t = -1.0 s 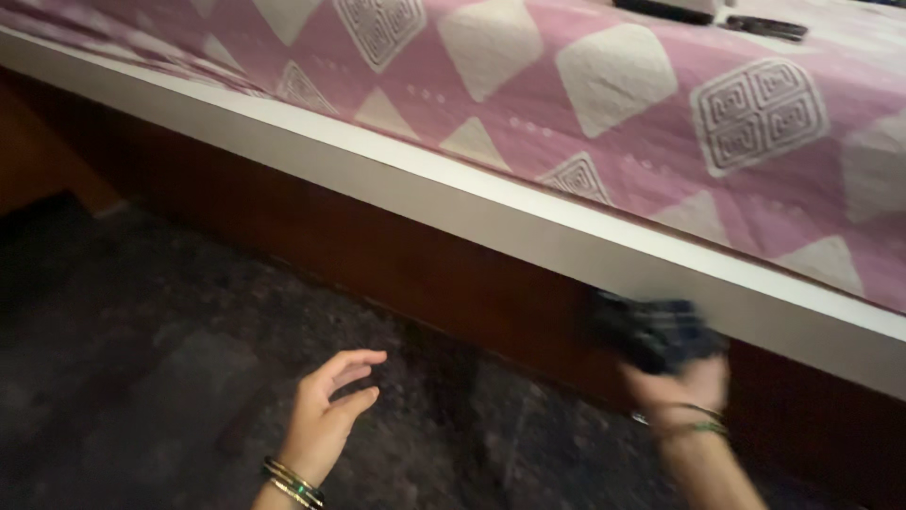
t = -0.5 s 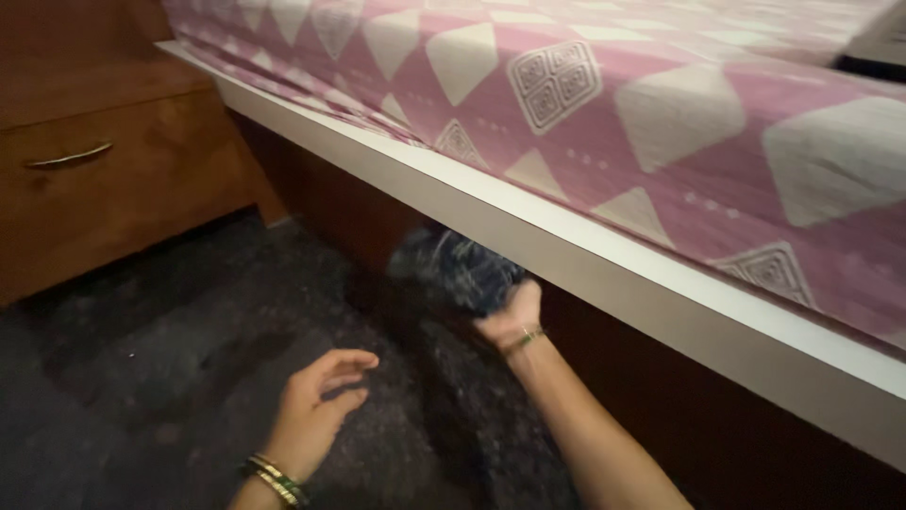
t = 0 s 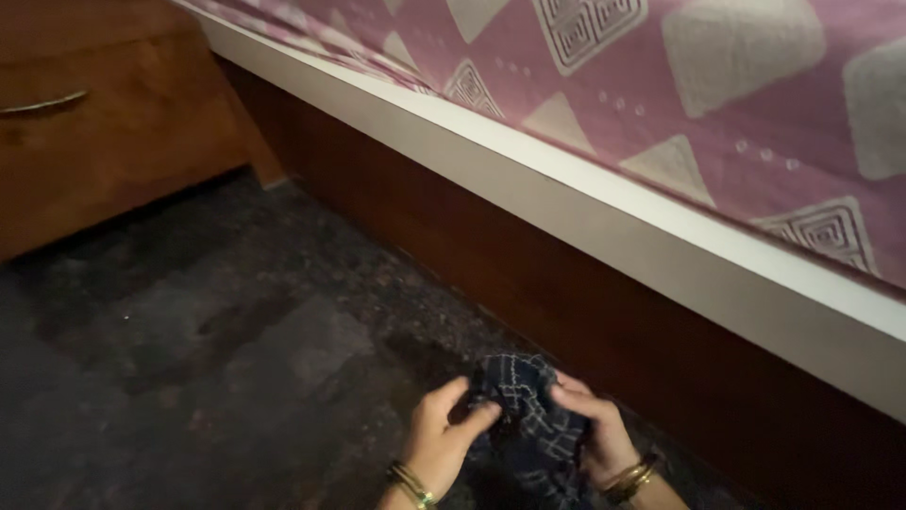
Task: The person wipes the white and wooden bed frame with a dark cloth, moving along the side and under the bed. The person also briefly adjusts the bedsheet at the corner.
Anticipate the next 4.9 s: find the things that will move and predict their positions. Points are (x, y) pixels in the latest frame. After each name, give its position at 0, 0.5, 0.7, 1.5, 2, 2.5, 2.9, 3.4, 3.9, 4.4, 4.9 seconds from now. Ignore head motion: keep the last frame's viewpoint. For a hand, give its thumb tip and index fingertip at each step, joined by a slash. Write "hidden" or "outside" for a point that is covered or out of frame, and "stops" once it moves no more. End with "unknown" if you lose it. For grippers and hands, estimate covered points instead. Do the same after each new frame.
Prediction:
dark checked cloth: (528, 418) (731, 365) (676, 339) (601, 295) (591, 407) (581, 287) (527, 342) (526, 254) (633, 311) (492, 298) (583, 306)
left hand: (492, 404)/(476, 384) (499, 411)/(490, 394) (492, 415)/(485, 397) (474, 346)/(464, 320) (427, 376)/(422, 354) (437, 394)/(435, 375) (448, 414)/(448, 397) (432, 414)/(433, 393) (349, 394)/(352, 375) (387, 324)/(387, 306) (409, 314)/(411, 301)
right hand: (552, 385)/(527, 381) (706, 381)/(762, 332) (681, 372)/(681, 320) (592, 337)/(566, 294) (609, 383)/(615, 354) (567, 294)/(594, 260) (545, 361)/(522, 341) (538, 296)/(526, 264) (628, 346)/(620, 314) (511, 324)/(494, 308) (601, 298)/(601, 266)

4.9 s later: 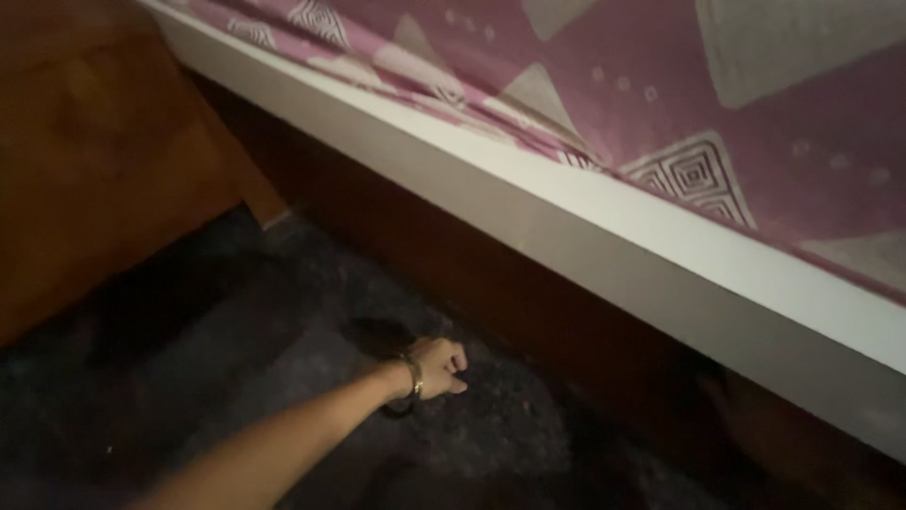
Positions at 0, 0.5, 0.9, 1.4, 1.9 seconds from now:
dark checked cloth: (701, 380) (569, 374) (757, 420) (521, 268) (624, 393)
left hand: (463, 390)/(461, 369) (497, 385)/(498, 364) (487, 346)/(489, 333) (426, 333)/(427, 322) (424, 348)/(426, 336)
right hand: (730, 371)/(723, 325) (603, 399)/(573, 373) (754, 417)/(738, 366) (537, 313)/(522, 287) (651, 413)/(648, 404)

